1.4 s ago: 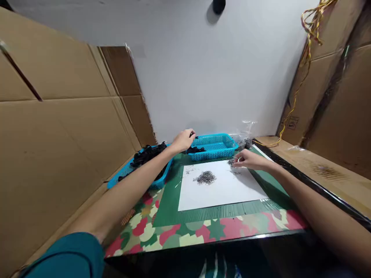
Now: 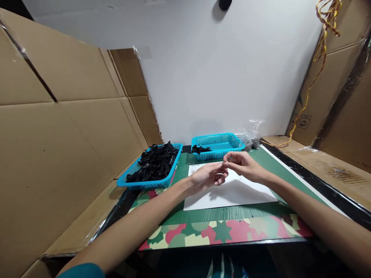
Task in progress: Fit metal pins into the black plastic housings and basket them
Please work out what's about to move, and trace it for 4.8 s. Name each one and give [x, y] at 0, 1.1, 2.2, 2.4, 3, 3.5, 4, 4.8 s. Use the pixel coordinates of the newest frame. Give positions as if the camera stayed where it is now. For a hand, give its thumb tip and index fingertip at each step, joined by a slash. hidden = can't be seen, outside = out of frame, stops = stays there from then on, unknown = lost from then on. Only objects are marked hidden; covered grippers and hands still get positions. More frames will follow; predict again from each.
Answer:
black plastic housing: hidden hidden [160, 141] [205, 155] [227, 171] [224, 173] [220, 173] [215, 171]
left hand: [225, 163]/[227, 171] [181, 142]/[181, 143] [160, 135]/[160, 138] [202, 148]/[198, 153] [225, 173]/[230, 169] [224, 179]/[228, 172] [225, 172]/[228, 173] [224, 173]/[224, 175]
right hand: [223, 164]/[225, 166] [224, 161]/[229, 167] [223, 164]/[228, 170] [225, 160]/[231, 167] [228, 157]/[232, 162] [227, 163]/[228, 166] unknown

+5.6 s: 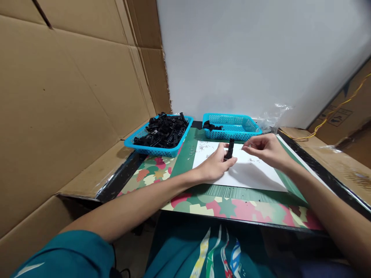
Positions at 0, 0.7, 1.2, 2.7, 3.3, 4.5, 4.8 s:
black plastic housing: [230, 150] [238, 165] [238, 164] [238, 165] [239, 164] [217, 132] [219, 133]
thin metal pin tool: hidden [242, 155] [239, 158] [251, 150] [244, 147] hidden hidden
left hand: [239, 158]/[235, 150] [245, 171]/[231, 178] [244, 168]/[228, 178] [245, 172]/[229, 175] [244, 171]/[227, 178] [221, 135]/[221, 142] [221, 137]/[222, 142]
right hand: [241, 148]/[245, 154] [244, 162]/[248, 166] [244, 162]/[249, 164] [247, 138]/[248, 151] [235, 149]/[243, 158] [232, 156]/[233, 158] [231, 159]/[232, 162]

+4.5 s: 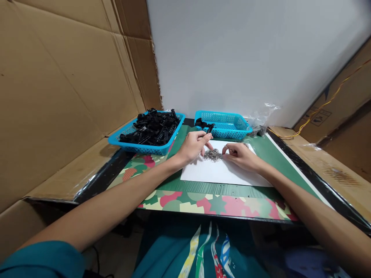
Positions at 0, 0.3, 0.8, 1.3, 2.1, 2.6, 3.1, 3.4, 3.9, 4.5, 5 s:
black plastic housing: [209, 130] [210, 131] [206, 134] [204, 142] [213, 147] [214, 147] [215, 149] [219, 139] [221, 141] stops
left hand: [212, 134]/[212, 140] [213, 135]/[214, 141] [212, 138]/[208, 122] [214, 140]/[217, 147] [227, 150]/[225, 151] [223, 152]/[222, 154] [221, 157]/[221, 158] [220, 147]/[221, 153] [225, 153]/[225, 139] stops
right hand: [223, 155]/[224, 157] [223, 158]/[223, 160] [222, 154]/[225, 159] [224, 159]/[229, 164] [225, 147]/[227, 151] [225, 150]/[224, 151] [222, 155]/[225, 157] [228, 147]/[229, 150] [229, 151]/[226, 153] stops

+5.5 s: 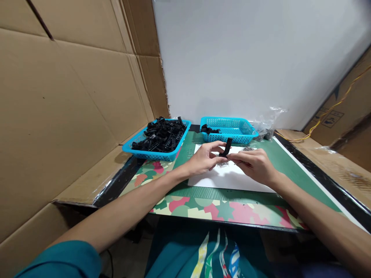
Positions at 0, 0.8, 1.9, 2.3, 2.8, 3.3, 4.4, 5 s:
black plastic housing: [227, 148] [227, 157] [230, 167] [230, 167] [229, 167] [223, 138] hidden hidden
left hand: [230, 160]/[231, 148] [232, 164]/[227, 156] [228, 171]/[229, 168] [227, 171]/[229, 169] [227, 171]/[227, 172] [218, 139]/[218, 137] [172, 122]/[165, 123] [172, 130]/[162, 130]
right hand: [233, 158]/[228, 160] [235, 158]/[232, 161] [230, 150]/[235, 163] [227, 151]/[235, 167] [227, 153]/[239, 169] [253, 129]/[256, 148] [241, 158]/[243, 160] [236, 154]/[239, 158]

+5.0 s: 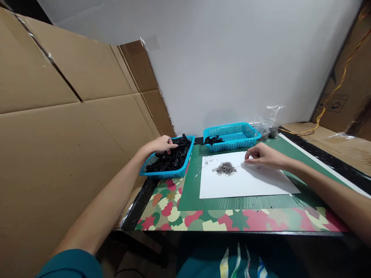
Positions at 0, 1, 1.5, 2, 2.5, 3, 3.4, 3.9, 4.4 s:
black plastic housing: [173, 147] [225, 151] [226, 157] [228, 160] [226, 159] [233, 164] [234, 165] [231, 162] [233, 159]
left hand: [180, 147]/[171, 149] [229, 159]/[235, 160] [231, 163]/[237, 165] [233, 167]/[239, 168] [231, 165]/[237, 166] [242, 171]/[245, 173] [242, 173]/[245, 174] [239, 169]/[242, 170] [237, 170]/[240, 170]
right hand: [243, 159]/[248, 162] [256, 155]/[258, 158] [259, 157]/[262, 160] [252, 166]/[255, 168] [260, 165]/[259, 168] [243, 167]/[254, 171] [243, 168]/[247, 171] [242, 169]/[247, 174] [238, 162]/[247, 172]

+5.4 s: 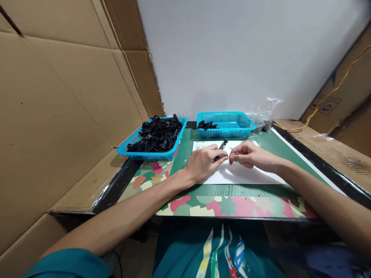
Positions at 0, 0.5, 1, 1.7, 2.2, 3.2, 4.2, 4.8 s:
black plastic housing: [222, 148] [224, 150] [239, 146] [228, 142] [227, 145] [233, 156] [235, 160] [235, 160]
thin metal pin tool: [234, 151] [235, 151] [246, 141] hidden hidden [244, 144] [238, 151] [236, 153]
left hand: [226, 158]/[227, 158] [227, 160]/[231, 160] [241, 158]/[238, 160] [239, 146]/[240, 152] [235, 152]/[234, 159] [237, 161]/[237, 152] [236, 164]/[238, 163] [235, 165]/[237, 162]
right hand: [228, 159]/[232, 166] [230, 159]/[232, 166] [245, 144]/[250, 149] [244, 149]/[247, 156] [235, 153]/[235, 159] [243, 155]/[248, 157] [242, 158]/[245, 161] [243, 158]/[249, 161]

